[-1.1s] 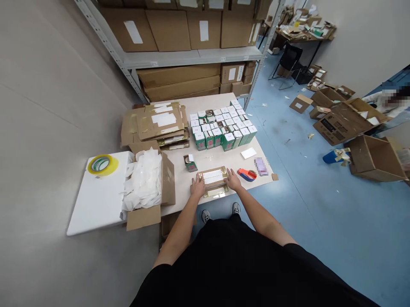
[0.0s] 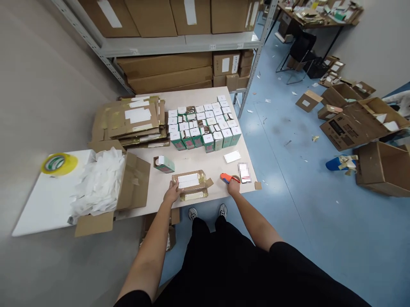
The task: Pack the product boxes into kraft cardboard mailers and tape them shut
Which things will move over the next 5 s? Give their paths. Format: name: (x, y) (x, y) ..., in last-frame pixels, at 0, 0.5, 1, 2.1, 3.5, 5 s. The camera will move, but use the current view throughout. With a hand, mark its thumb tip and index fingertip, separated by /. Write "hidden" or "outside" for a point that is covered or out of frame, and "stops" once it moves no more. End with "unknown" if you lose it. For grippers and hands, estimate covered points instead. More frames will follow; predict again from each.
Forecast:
orange and blue tape dispenser: (228, 178) (192, 175) (188, 185) (197, 189) (193, 185) (185, 183)
left hand: (183, 189)/(177, 180) (184, 189)/(179, 181) (183, 188)/(179, 181) (194, 179)/(193, 182) (177, 174)/(176, 174) (165, 186)/(166, 185)
right hand: (228, 182)/(229, 180) (195, 181)/(196, 179) (190, 192)/(191, 188) (199, 194)/(197, 191) (199, 190)/(194, 185) (186, 184)/(194, 181)

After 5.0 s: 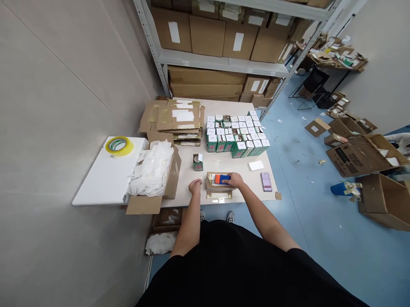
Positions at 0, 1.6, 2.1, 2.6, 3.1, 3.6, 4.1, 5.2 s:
small kraft cardboard mailer box: (218, 186) (221, 184) (224, 183) stops
orange and blue tape dispenser: (222, 179) (223, 177) (238, 178) (259, 181) (254, 183) (249, 182) (257, 180) (257, 184)
left hand: (201, 180)/(201, 180) (214, 186)/(212, 173) (216, 187)/(215, 173) (217, 187)/(215, 173) (219, 187)/(217, 171) (221, 186)/(216, 170) (223, 180)/(216, 171) (219, 176)/(216, 177)
right hand: (222, 181)/(227, 179) (224, 179)/(229, 176) (236, 180)/(241, 178) (258, 183)/(263, 182) (254, 184)/(256, 181) (248, 184)/(250, 183) (252, 185)/(253, 183) (238, 177)/(240, 179)

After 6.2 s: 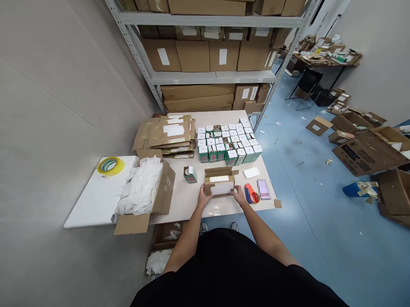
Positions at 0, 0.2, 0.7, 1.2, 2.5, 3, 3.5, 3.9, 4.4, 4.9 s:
small kraft cardboard mailer box: (220, 182) (220, 186) (220, 186) (220, 186) (213, 194) (189, 207) (186, 209) (184, 211) (183, 209) (204, 189)
white packing paper piece: hidden hidden hidden hidden hidden hidden hidden hidden (106, 188) (198, 190)
left hand: (212, 195)/(204, 183) (209, 198)/(204, 187) (211, 197)/(212, 188) (214, 195)/(214, 197) (209, 209)/(209, 209) (189, 225)/(189, 224) (184, 227)/(184, 227) (180, 229)/(180, 230) (179, 226)/(180, 226) (201, 207)/(201, 206)
right hand: (231, 192)/(233, 187) (231, 197)/(233, 190) (232, 185)/(235, 181) (231, 182)/(232, 183) (222, 182)/(219, 177) (182, 187)/(178, 179) (144, 193)/(131, 186) (138, 191)/(130, 188) (126, 183)/(129, 182) (206, 199)/(203, 190)

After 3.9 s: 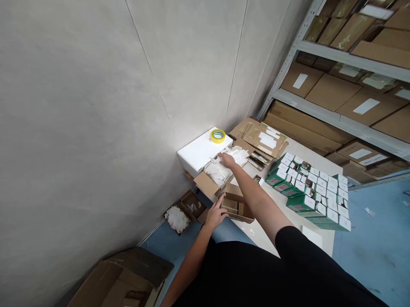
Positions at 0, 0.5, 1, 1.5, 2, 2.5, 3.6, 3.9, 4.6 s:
small kraft cardboard mailer box: (236, 205) (235, 202) (262, 204) (282, 216) (279, 216) (278, 217) (278, 217) (278, 217) (282, 219)
green and white product box: (258, 181) (258, 181) (258, 181) (258, 181) (258, 181) (252, 178) (272, 189) (284, 209) (280, 217)
white packing paper piece: hidden (225, 149) (269, 203) (289, 223) (283, 213) (277, 208) (277, 208) hidden hidden
left hand: (227, 214)/(227, 216) (228, 212)/(228, 212) (253, 216)/(253, 215) (269, 222)/(269, 221) (263, 199)/(265, 194) (253, 176)/(249, 167) (267, 178)/(265, 172) (276, 199)/(272, 191) (269, 224)/(268, 213)
right hand: (221, 162)/(217, 155) (229, 153)/(228, 153) (263, 215)/(264, 205) (299, 229)/(301, 219) (284, 207)/(283, 201) (259, 180)/(257, 177) (286, 200)/(284, 197) (299, 220)/(302, 217) (301, 232)/(302, 224)

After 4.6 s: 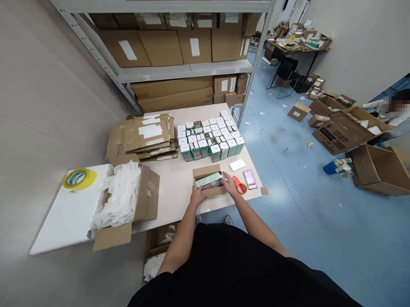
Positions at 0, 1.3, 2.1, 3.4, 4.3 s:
small kraft cardboard mailer box: (209, 182) (172, 206) (168, 203) (200, 188) (202, 190)
green and white product box: (209, 181) (174, 203) (174, 202) (200, 189) (201, 190)
white packing paper piece: hidden hidden (133, 170) (202, 188) (205, 187)
left hand: (208, 193)/(204, 186) (173, 216)/(175, 214) (169, 216)/(172, 214) (198, 200)/(198, 195) (210, 193)/(209, 190)
right hand: (222, 179)/(222, 171) (150, 187)/(144, 176) (136, 169)/(133, 171) (209, 189)/(207, 186) (221, 189)/(219, 187)

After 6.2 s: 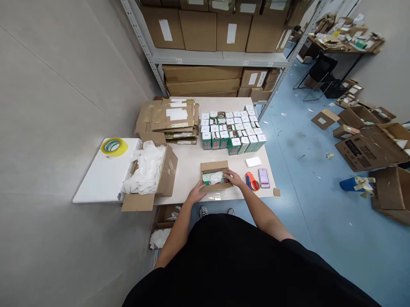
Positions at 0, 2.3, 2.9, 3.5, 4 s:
orange and blue tape dispenser: (252, 181) (251, 177) (231, 177) stops
left hand: (206, 192)/(206, 185) (212, 175)/(207, 171) (213, 178)/(209, 173) (231, 169)/(230, 169) (225, 166)/(225, 167)
right hand: (225, 175)/(224, 173) (248, 182)/(251, 180) (228, 185)/(228, 179) (229, 185)/(228, 180) (231, 177)/(230, 177)

